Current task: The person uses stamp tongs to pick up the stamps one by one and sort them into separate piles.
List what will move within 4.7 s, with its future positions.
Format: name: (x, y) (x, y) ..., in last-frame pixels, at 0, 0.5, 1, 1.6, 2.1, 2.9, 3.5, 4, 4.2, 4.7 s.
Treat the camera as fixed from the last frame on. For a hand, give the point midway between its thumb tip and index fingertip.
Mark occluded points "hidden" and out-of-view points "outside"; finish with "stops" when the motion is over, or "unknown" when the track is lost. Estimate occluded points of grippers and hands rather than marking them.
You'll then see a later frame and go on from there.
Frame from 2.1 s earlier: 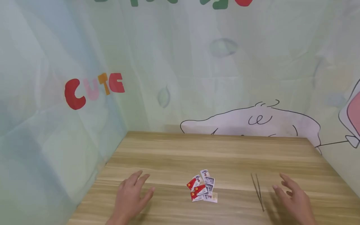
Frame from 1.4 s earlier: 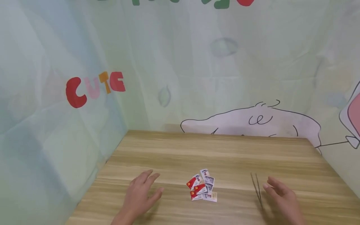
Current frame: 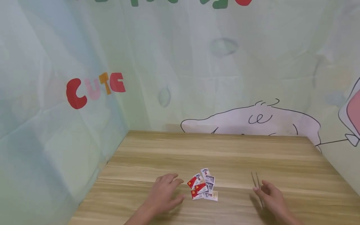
metal stamp tongs: (258, 189) (258, 188) (257, 187) (256, 186) (254, 186) (256, 183) (255, 181) (252, 182) (248, 183) (239, 184)
left hand: (177, 186) (184, 189) (188, 193) (190, 193) (190, 197) stops
right hand: (250, 182) (248, 183) (248, 185) (247, 185) (247, 186) (250, 184) (249, 182) (245, 182) (241, 183) (233, 185)

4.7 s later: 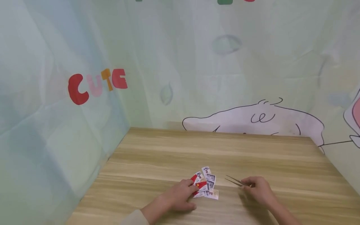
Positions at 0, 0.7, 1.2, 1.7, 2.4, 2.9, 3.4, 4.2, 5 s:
metal stamp tongs: (240, 183) (231, 187) (226, 186) (223, 188) (222, 187) (221, 189) (221, 188) (227, 186) (233, 183)
red and white flag stamp: (201, 187) (201, 187) (201, 187) (201, 187) (201, 187) (201, 187) (201, 187) (207, 182) (214, 177)
right hand: (234, 184) (226, 187) (221, 187) (217, 187) (216, 189) (215, 190) (215, 189) (221, 187) (228, 184)

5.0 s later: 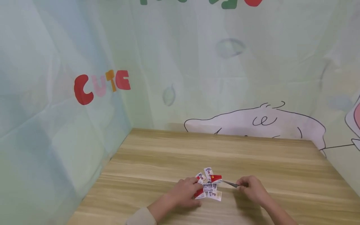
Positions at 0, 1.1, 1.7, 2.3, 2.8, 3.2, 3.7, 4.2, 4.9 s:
metal stamp tongs: (235, 186) (232, 177) (225, 171) (220, 166) (214, 161) (210, 158) (208, 157) (209, 157) (212, 157)
red and white flag stamp: (216, 179) (214, 172) (209, 165) (204, 160) (199, 155) (196, 153) (194, 151) (195, 152) (198, 153)
right hand: (230, 186) (226, 178) (220, 172) (215, 166) (209, 162) (205, 159) (203, 158) (202, 158) (207, 159)

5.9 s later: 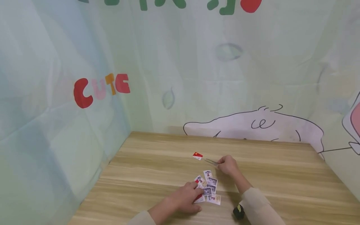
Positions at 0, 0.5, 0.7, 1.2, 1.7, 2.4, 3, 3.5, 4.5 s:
metal stamp tongs: (215, 163) (218, 166) (218, 167) (217, 168) (218, 172) (220, 178) (220, 183) (221, 187) (225, 193)
right hand: (212, 165) (214, 167) (214, 168) (213, 170) (214, 173) (215, 179) (216, 184) (218, 188) (222, 194)

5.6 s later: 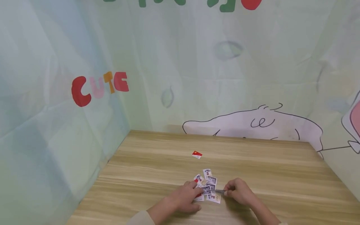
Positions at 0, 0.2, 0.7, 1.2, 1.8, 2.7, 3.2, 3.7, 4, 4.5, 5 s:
metal stamp tongs: (223, 191) (223, 191) (224, 193) (228, 192) (234, 189) (242, 185) (245, 181) (250, 178) (252, 178) (254, 178) (252, 175)
purple-gray picture stamp: (206, 190) (206, 190) (207, 191) (210, 188) (216, 184) (225, 178) (228, 174) (233, 171) (235, 171) (237, 170) (238, 166)
left hand: (195, 197) (195, 197) (195, 198) (196, 196) (196, 192) (201, 186) (202, 184) (201, 188) stops
right hand: (218, 192) (218, 192) (218, 193) (222, 192) (228, 189) (236, 185) (239, 181) (244, 179) (246, 178) (248, 178) (248, 175)

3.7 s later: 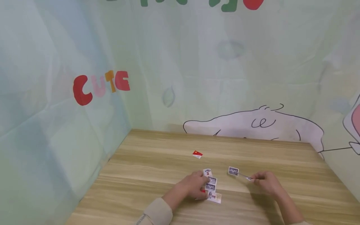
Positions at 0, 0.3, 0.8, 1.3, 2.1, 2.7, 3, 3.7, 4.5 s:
metal stamp tongs: (250, 179) (252, 178) (254, 178) (252, 175) (251, 170) (250, 168) (252, 168) (255, 173) (256, 176)
purple-gray picture stamp: (233, 171) (235, 171) (237, 170) (238, 166) (238, 160) stops
right hand: (244, 179) (246, 179) (248, 178) (248, 175) (246, 170) (245, 170) (248, 170) (250, 174) (250, 177)

